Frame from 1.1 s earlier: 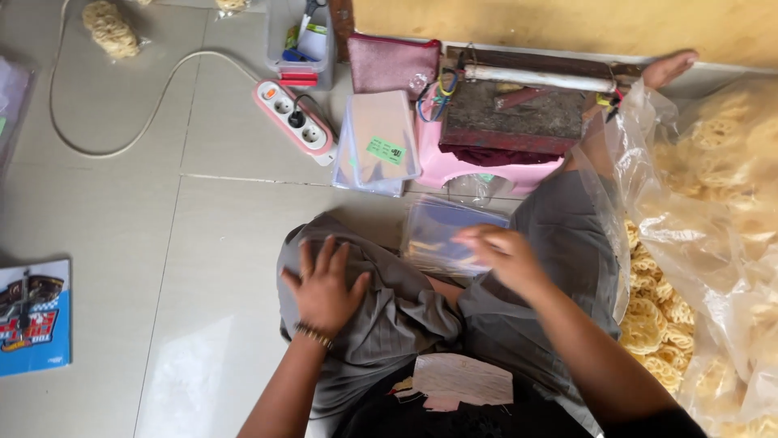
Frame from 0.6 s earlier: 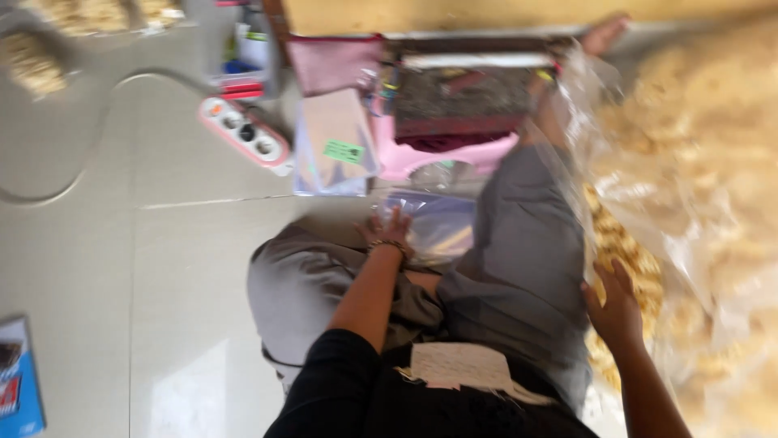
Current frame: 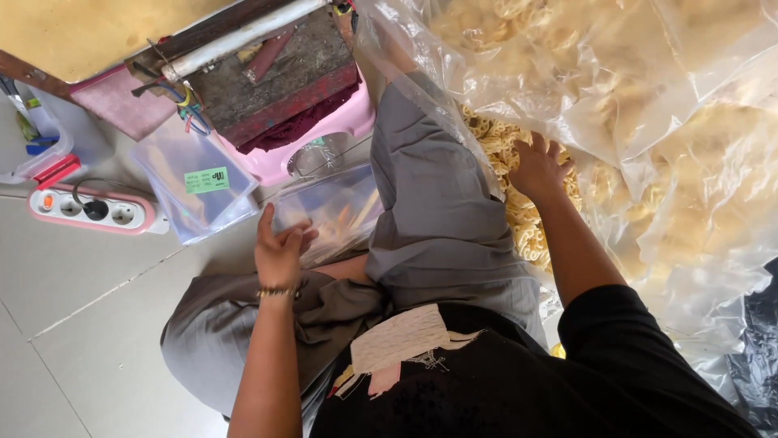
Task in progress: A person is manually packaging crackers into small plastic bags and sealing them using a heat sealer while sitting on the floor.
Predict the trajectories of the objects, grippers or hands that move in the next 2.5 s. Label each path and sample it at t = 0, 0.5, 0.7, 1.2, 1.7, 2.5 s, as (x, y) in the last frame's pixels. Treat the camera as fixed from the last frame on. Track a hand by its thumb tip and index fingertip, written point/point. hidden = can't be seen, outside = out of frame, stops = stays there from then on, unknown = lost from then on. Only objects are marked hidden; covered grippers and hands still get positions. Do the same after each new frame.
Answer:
small clear plastic bag: (319, 221) (387, 274) (447, 280) (435, 274) (337, 289) (355, 315)
bunch of pale yellow lattice crackers: hidden (544, 172) (525, 171) (539, 159) (408, 242) (380, 288)
left hand: (297, 233)/(263, 209) (370, 275)/(376, 248) (417, 263)/(415, 236) (374, 290)/(371, 271) (309, 276)/(314, 245) (326, 286)/(342, 273)
right hand: (510, 170)/(516, 143) (540, 173)/(549, 156) (522, 174)/(535, 160) (535, 165)/(556, 149) (427, 250)/(417, 204) (397, 302)/(399, 280)

